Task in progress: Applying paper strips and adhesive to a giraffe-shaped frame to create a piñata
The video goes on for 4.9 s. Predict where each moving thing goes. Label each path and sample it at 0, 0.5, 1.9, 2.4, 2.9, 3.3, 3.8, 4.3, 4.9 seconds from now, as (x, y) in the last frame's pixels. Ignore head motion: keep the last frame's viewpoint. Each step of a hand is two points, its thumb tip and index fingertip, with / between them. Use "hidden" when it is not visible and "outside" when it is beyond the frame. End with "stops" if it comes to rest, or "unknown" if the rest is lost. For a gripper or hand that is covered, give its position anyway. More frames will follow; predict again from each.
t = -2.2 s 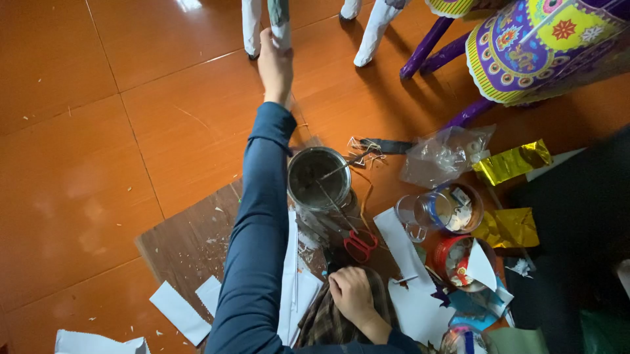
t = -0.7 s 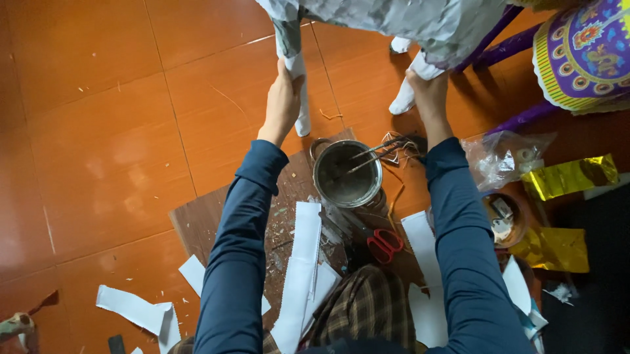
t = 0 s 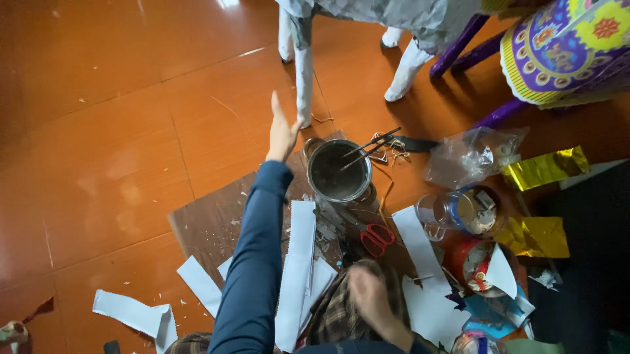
woven bamboo giraffe frame with green paper: (14, 336) (14, 336) outside (120, 318) (228, 240) (213, 251) (197, 244) (224, 220) (224, 220)
left hand: (301, 121)/(273, 93) (132, 300)/(119, 302) outside unknown
right hand: (355, 271)/(353, 266) (345, 270)/(343, 267) (343, 233)/(346, 227) (251, 282)/(244, 237) (281, 254)/(278, 240) (286, 249)/(280, 243) (325, 281)/(319, 280) (427, 247)/(423, 256) (479, 266)/(479, 274)

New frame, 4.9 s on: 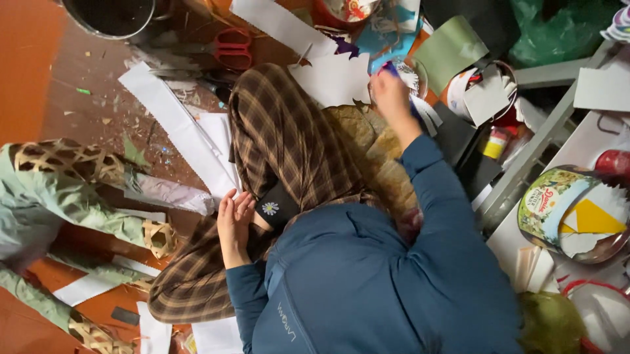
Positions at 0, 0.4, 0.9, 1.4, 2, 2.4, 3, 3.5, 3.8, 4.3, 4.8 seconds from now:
black paper sheet: (451, 138) (451, 138) (432, 139) (344, 169) (217, 200) (214, 200) hidden hidden hidden (181, 58) (193, 127)
black paper sheet: hidden hidden hidden hidden (276, 178) (278, 171) hidden hidden hidden outside (196, 69)
long white serrated paper strip: (153, 329) (153, 329) (153, 329) (153, 329) (153, 329) (153, 329) (153, 329) (153, 329) (153, 329) (153, 329) (128, 344)
left hand: (227, 198)/(232, 190) (215, 200)/(222, 190) (218, 201)/(221, 192) (243, 191)/(243, 174) (190, 224)/(200, 206) (193, 224)/(203, 204) (136, 340)/(132, 336) (134, 305)/(124, 313) (121, 322)/(120, 322) outside (140, 309)/(133, 309)
right hand: (370, 78)/(373, 87) (419, 93)/(424, 102) (401, 141)/(412, 137) (321, 154)/(325, 154) outside (208, 198)/(192, 179) (361, 99)/(335, 90) unknown

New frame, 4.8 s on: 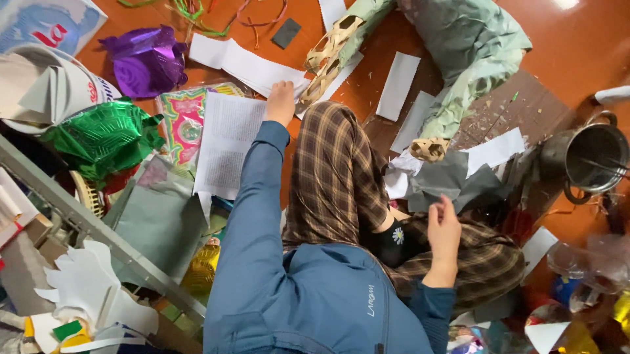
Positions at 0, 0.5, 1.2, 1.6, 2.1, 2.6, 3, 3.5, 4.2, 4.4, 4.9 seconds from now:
woven bamboo giraffe frame with green paper: (458, 39) (458, 39) (458, 39) (458, 39) (458, 39) (458, 39) (458, 39) (458, 39) (518, 126) (528, 134) (553, 136)
black paper sheet: (440, 180) (440, 180) (440, 180) (440, 180) (440, 180) (440, 180) (440, 180) (440, 180) (443, 203) (447, 211) (482, 212)
black paper sheet: (482, 192) (482, 192) (482, 192) (482, 192) (482, 192) (482, 192) (482, 192) (482, 192) (482, 192) (483, 222) (511, 210)
long white serrated paper strip: (248, 65) (247, 61) (263, 85) (263, 96) (261, 89) (269, 106) (341, 172) (434, 304) (455, 304) stops
left hand: (288, 92)/(290, 86) (290, 91)/(290, 83) (282, 113)/(271, 107) (265, 125)/(263, 118) (256, 84)/(252, 92) (258, 96)/(257, 93) (341, 169)/(345, 159) (409, 225)/(412, 222) (421, 165)/(427, 173) (431, 162)/(446, 179) (436, 173)/(454, 188)
right hand: (430, 205)/(440, 194) (417, 206)/(422, 197) (405, 205)/(407, 194) (402, 210)/(404, 199) (398, 206)/(402, 198) (378, 189)/(375, 175) (369, 212)/(368, 194) outside (454, 225)/(475, 225) (453, 229)/(465, 223) (503, 239)/(523, 233)

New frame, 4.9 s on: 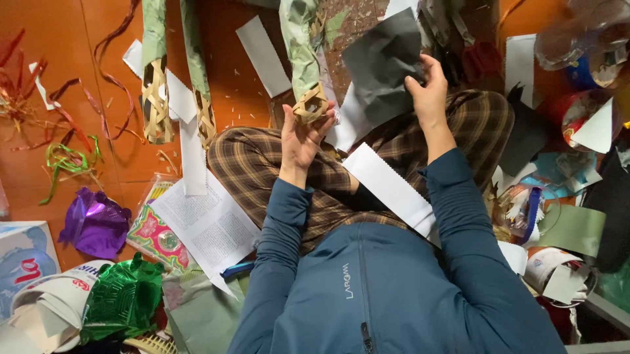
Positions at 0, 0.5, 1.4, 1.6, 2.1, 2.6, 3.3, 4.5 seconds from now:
woven bamboo giraffe frame with green paper: (236, 20) (245, 9) (245, 9) (245, 9) outside outside (238, 38) outside
black paper sheet: (382, 71) (432, 50) (325, 118) (311, 122) (305, 104) (306, 102) (332, 119) (331, 116)
black paper sheet: (396, 44) (445, 26) (453, 40) stops
left hand: (283, 106)/(317, 95) (274, 120)/(316, 110) (300, 126)/(313, 125) (284, 124)/(303, 120) (296, 122)/(308, 107) (316, 97)/(299, 93) (330, 95)/(310, 73) (327, 88)/(338, 82)
right hand: (411, 80)/(421, 54) (434, 68)/(447, 63) (354, 118)/(354, 108) (350, 117)/(349, 98) (323, 98)/(330, 94) (321, 81)/(330, 82) (328, 92)/(334, 89) (317, 68)/(340, 26)

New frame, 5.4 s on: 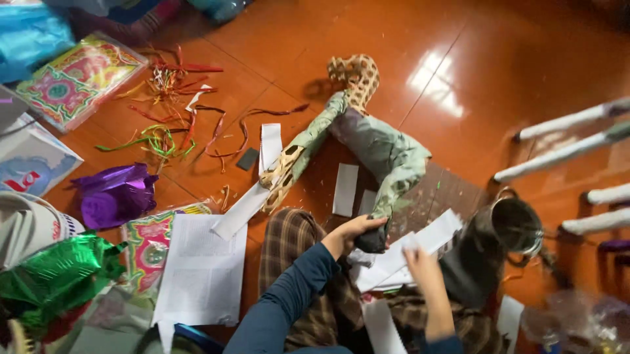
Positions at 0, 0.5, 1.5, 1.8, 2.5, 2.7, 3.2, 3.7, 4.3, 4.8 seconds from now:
woven bamboo giraffe frame with green paper: (366, 138) (369, 133) (383, 128) (385, 124) (373, 128) (371, 139) (385, 140) (379, 141) (376, 143) (368, 137)
black paper sheet: (371, 238) (364, 224) (364, 235) (367, 234) (367, 227) (362, 238) (366, 241) (372, 243) (368, 248) (370, 243)
long white serrated paper strip: (413, 248) (413, 248) (506, 220) (506, 313) (461, 281) (437, 273) (435, 273) (427, 280) (401, 255) (399, 239)
left hand: (389, 219)/(388, 223) (379, 207)/(378, 213) (376, 216)/(376, 219) (376, 216)/(377, 217) (381, 204)/(371, 200) (375, 206)/(376, 204) (348, 212)/(371, 224) (365, 217)/(365, 217) (365, 229)/(357, 213) (386, 226)/(372, 225)
right hand: (405, 250)/(414, 240) (392, 313)/(396, 316) (536, 215)/(537, 214) (511, 211)/(515, 210) (437, 226)/(437, 209) (386, 227)/(383, 213) (377, 228)/(371, 211) (398, 246)/(382, 262) (390, 241)/(398, 238) (383, 235)/(392, 237)

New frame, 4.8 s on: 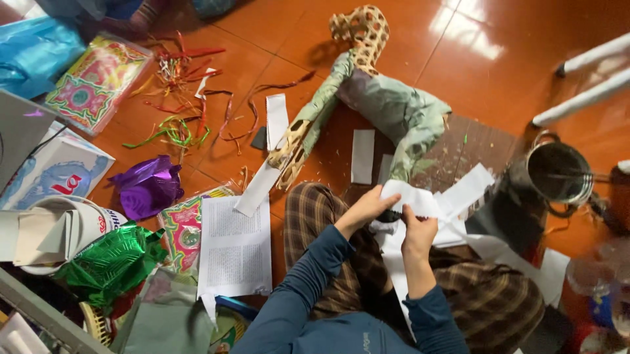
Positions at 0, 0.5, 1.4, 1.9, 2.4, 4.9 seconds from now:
woven bamboo giraffe frame with green paper: (379, 103) (383, 102) (383, 104) (386, 99) (391, 102) (389, 133)
long white serrated paper strip: (423, 205) (428, 211) (400, 199) (375, 186) (473, 172) (410, 157)
left hand: (405, 197)/(391, 196) (411, 198)/(398, 193) (405, 185)/(394, 185) (367, 177)/(344, 148) (456, 210)/(487, 193) (375, 181)/(378, 147)
right hand: (403, 205)/(413, 206) (414, 204)/(415, 218) (402, 186)/(397, 191) (403, 184)/(399, 182) (398, 197)/(412, 185) (365, 181)/(357, 181)

